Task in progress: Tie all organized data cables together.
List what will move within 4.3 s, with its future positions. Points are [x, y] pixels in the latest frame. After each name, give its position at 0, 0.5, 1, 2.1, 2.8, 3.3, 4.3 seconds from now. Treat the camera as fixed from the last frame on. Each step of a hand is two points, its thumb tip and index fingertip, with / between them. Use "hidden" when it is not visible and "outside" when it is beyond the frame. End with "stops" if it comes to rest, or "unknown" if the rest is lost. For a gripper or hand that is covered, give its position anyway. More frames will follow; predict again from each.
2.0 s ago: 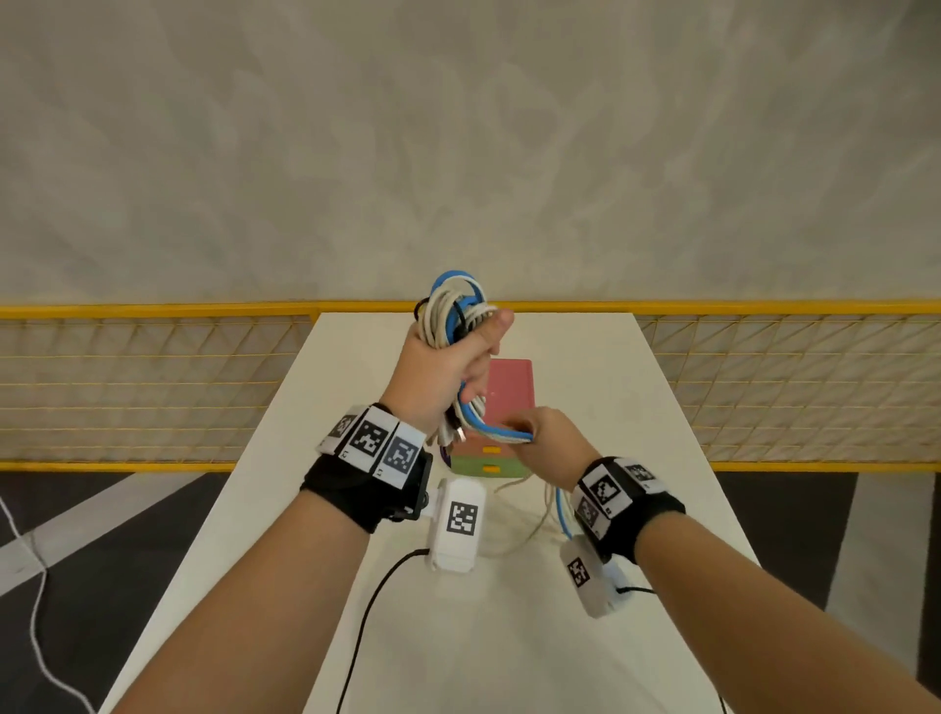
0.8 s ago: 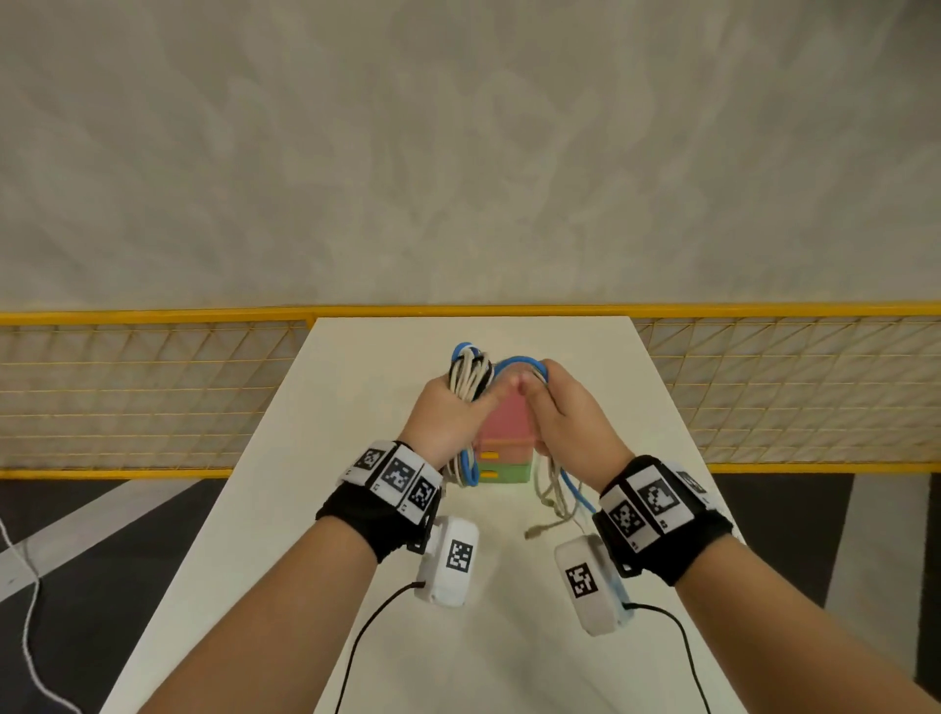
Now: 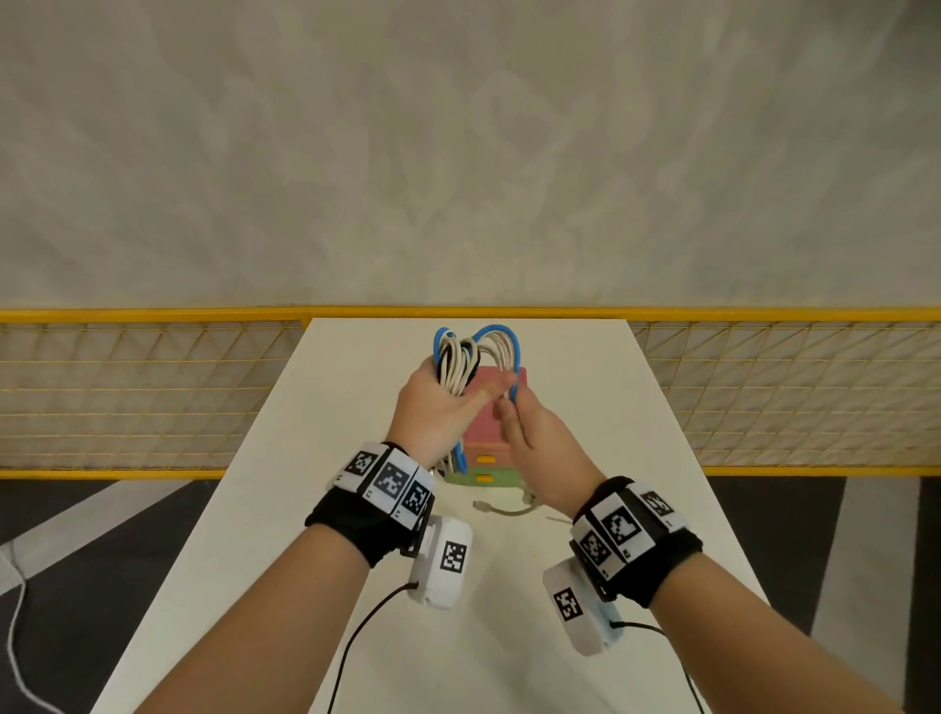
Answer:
bundle of blue, white and black data cables: [463, 392] [423, 364] [451, 379] [475, 442] [467, 425] [476, 414] [458, 381]
left hand: [512, 365]/[474, 379] [450, 335]/[446, 346] [489, 356]/[471, 374] [501, 451]/[491, 452] [492, 411]/[484, 420] [510, 408]/[507, 397] [486, 363]/[483, 379]
right hand: [498, 399]/[486, 399] [482, 467]/[493, 469] [454, 472]/[454, 460] [503, 449]/[499, 353] [533, 378]/[511, 388] [503, 393]/[491, 390] [491, 419]/[485, 419]

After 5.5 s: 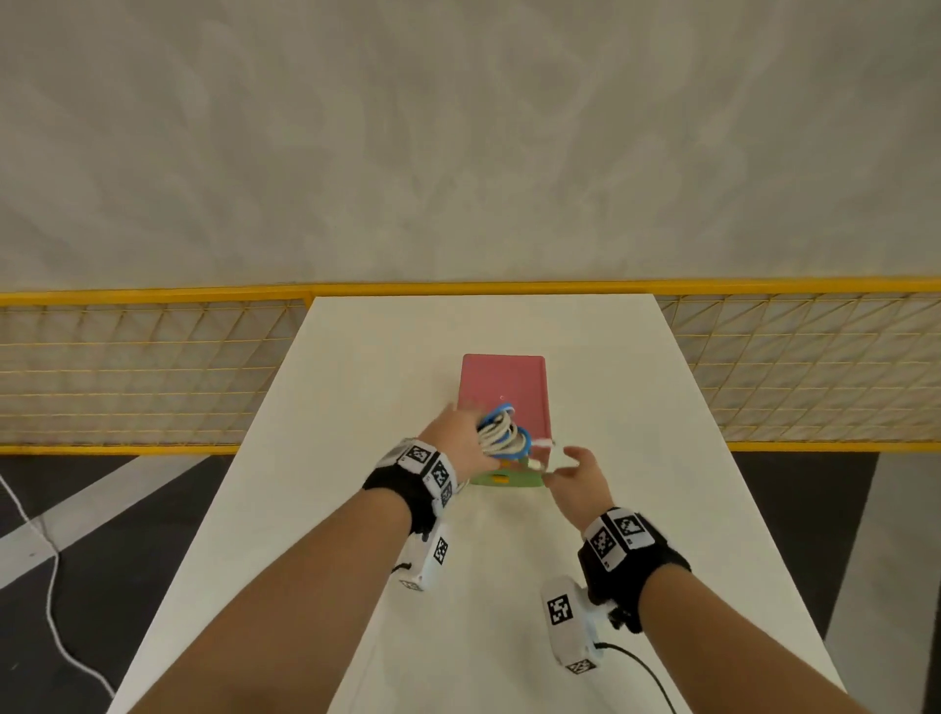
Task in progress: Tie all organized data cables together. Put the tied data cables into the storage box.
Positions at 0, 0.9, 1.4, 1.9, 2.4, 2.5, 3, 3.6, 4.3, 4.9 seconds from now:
bundle of blue, white and black data cables: [498, 437] [502, 451] [501, 453] [493, 491] [505, 481] [507, 481] [510, 482] [507, 490] stops
green storage box drawer with yellow handle: [503, 478] [491, 497] [491, 521] [502, 531] [510, 522] stops
left hand: [504, 462]/[491, 421] [492, 470]/[482, 401] [493, 471]/[483, 403] [490, 502]/[481, 478] [492, 494]/[487, 495] [496, 506]/[489, 501] [504, 505]/[492, 494] [499, 509]/[478, 474] [510, 518]/[499, 510] [509, 529]/[515, 513]
right hand: [544, 475]/[563, 453] [522, 498]/[556, 485] [540, 530]/[551, 478] [541, 512]/[547, 463] [520, 521]/[507, 478] [518, 520]/[506, 481] [523, 519]/[513, 472] [531, 524]/[520, 472] [527, 528]/[521, 491] [523, 536]/[519, 520]

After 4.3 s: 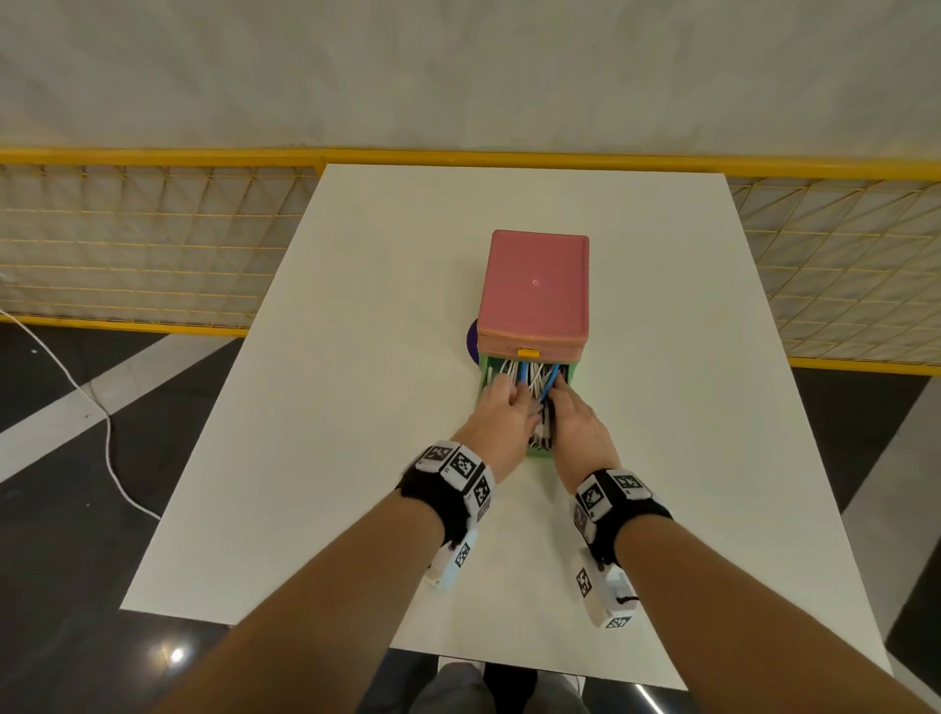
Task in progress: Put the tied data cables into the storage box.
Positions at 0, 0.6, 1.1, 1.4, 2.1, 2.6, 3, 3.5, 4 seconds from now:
bundle of blue, white and black data cables: [529, 392] [526, 386] [527, 385] [526, 388] [524, 387] [524, 396] [522, 385] [527, 369] [539, 370]
green storage box drawer with yellow handle: [531, 418] [531, 418] [531, 418] [531, 418] [531, 418] [522, 409] [515, 404] [523, 378] [532, 375]
left hand: [535, 410]/[523, 401] [533, 420]/[540, 406] [548, 425]/[529, 416] [530, 428]/[530, 425] [497, 413]/[518, 415] [507, 341]/[533, 297] [505, 338]/[534, 297] [498, 333]/[534, 299] [495, 336]/[534, 296]
right hand: [551, 421]/[548, 384] [547, 428]/[544, 413] [548, 431]/[541, 437] [558, 457]/[548, 453] [538, 436]/[519, 389] [547, 448]/[517, 405] [542, 432]/[510, 401] [547, 404]/[520, 371] [535, 385]/[573, 346]

